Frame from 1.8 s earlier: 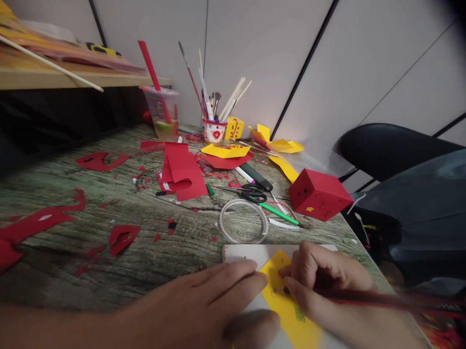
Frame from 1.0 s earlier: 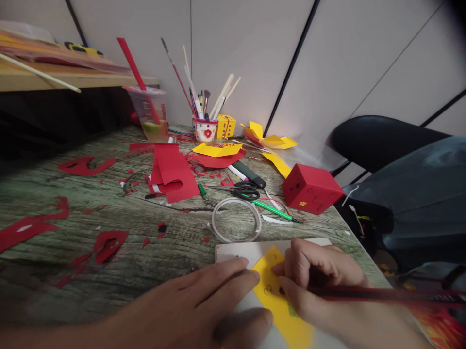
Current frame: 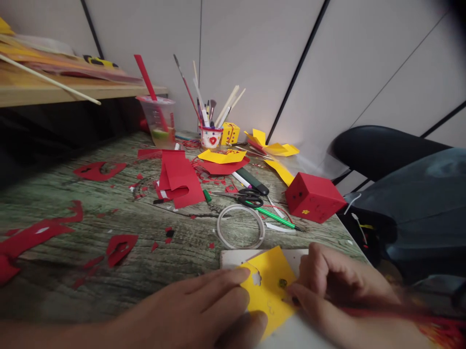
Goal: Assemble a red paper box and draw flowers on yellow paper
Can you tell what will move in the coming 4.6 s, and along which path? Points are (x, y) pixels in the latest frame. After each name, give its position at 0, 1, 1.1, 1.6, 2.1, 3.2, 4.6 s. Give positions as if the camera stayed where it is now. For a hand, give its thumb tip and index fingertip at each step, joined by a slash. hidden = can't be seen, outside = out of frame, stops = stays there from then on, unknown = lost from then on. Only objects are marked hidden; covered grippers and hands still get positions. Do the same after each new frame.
yellow paper with flower drawings: (268, 289) (264, 290) (265, 291) (264, 290) (266, 288) hidden (267, 311)
red and black pencil: (386, 312) (366, 311) (367, 312) (368, 317) (371, 296) (387, 311) (378, 316)
white board: (289, 315) (289, 315) (289, 315) (289, 315) (289, 315) hidden (303, 318)
left hand: (246, 334)/(257, 315) (242, 339)/(261, 313) (240, 342)/(261, 314) outside/(259, 319) (239, 339)/(258, 313) unknown
right hand: (292, 280)/(322, 297) (285, 286)/(312, 308) (286, 286)/(312, 308) (290, 290)/(318, 312) (293, 278)/(326, 294) (288, 293)/(319, 305) (290, 291)/(321, 309)

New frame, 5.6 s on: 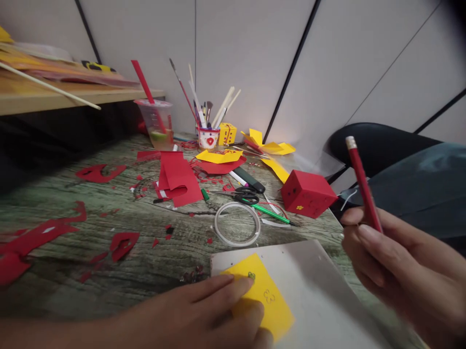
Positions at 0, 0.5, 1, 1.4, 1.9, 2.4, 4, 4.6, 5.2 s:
yellow paper with flower drawings: (258, 298) (265, 299) (265, 297) (263, 296) (262, 295) (261, 296) (260, 295) (260, 297) (255, 288)
red and black pencil: (366, 194) (377, 230) (394, 285) (367, 273) (353, 277) (352, 284) (364, 230) hidden hidden
left hand: outside/(269, 339) outside/(260, 330) outside/(264, 335) outside/(266, 336) outside/(267, 338) outside/(268, 337) outside/(274, 343) (224, 332)/(255, 317) (247, 344)/(267, 318)

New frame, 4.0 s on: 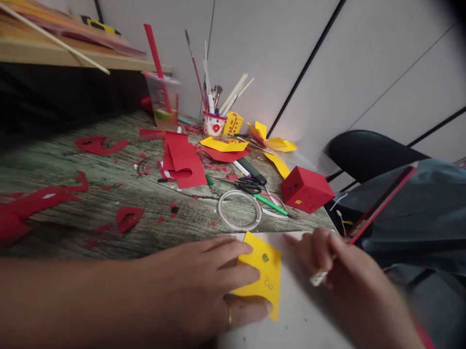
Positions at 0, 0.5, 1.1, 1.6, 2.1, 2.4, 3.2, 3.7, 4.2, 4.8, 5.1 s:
yellow paper with flower drawings: (261, 274) (261, 275) (256, 268) (255, 271) (252, 267) stops
red and black pencil: (364, 223) hidden hidden (370, 249) (334, 238) (329, 240) (327, 242) (326, 242) (322, 244) stops
left hand: (231, 326)/(271, 313) (228, 302)/(255, 292) (249, 312)/(266, 294) (241, 325)/(265, 293) (240, 312)/(261, 289) (239, 312)/(260, 290) (241, 310)/(263, 293) (238, 310)/(259, 292) (236, 314)/(260, 292) (237, 311)/(259, 291) (239, 306)/(259, 290)

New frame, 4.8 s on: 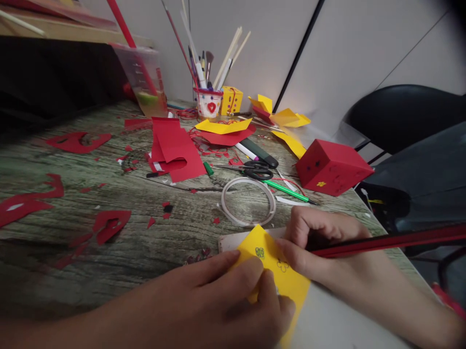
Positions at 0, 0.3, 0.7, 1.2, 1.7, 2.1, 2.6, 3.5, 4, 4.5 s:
yellow paper with flower drawings: (273, 273) (273, 273) (273, 273) (273, 274) (273, 274) (273, 270) (278, 280) (285, 276) stops
red and black pencil: (379, 243) (378, 245) (380, 244) (389, 241) (386, 243) (413, 225) (408, 236) (400, 133) hidden hidden
white board: (309, 291) (309, 291) (309, 291) (309, 291) (309, 291) (309, 291) (309, 291) (309, 291) (314, 282) (312, 284)
left hand: (257, 335)/(285, 306) (258, 329)/(285, 305) (255, 318)/(283, 299) (254, 319)/(284, 303) (255, 319)/(286, 300) (263, 333)/(295, 315) (263, 320)/(278, 302) (263, 308)/(277, 292) (258, 324)/(283, 305) (257, 323)/(279, 301)
right hand: (280, 242)/(312, 258) (283, 242)/(313, 258) (284, 243)/(317, 261) (282, 244)/(312, 260) (286, 244)/(319, 257) (298, 220)/(330, 232) (292, 239)/(320, 245) (354, 199)/(380, 232) unknown

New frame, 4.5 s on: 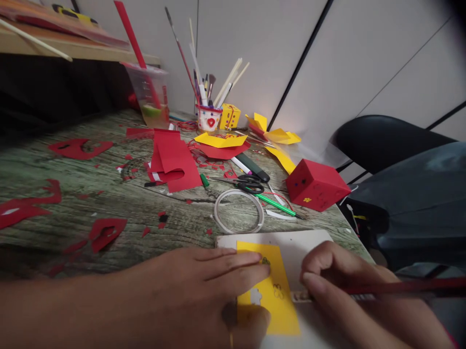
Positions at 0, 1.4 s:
left hand: (240, 333)/(262, 311) outside/(265, 318)

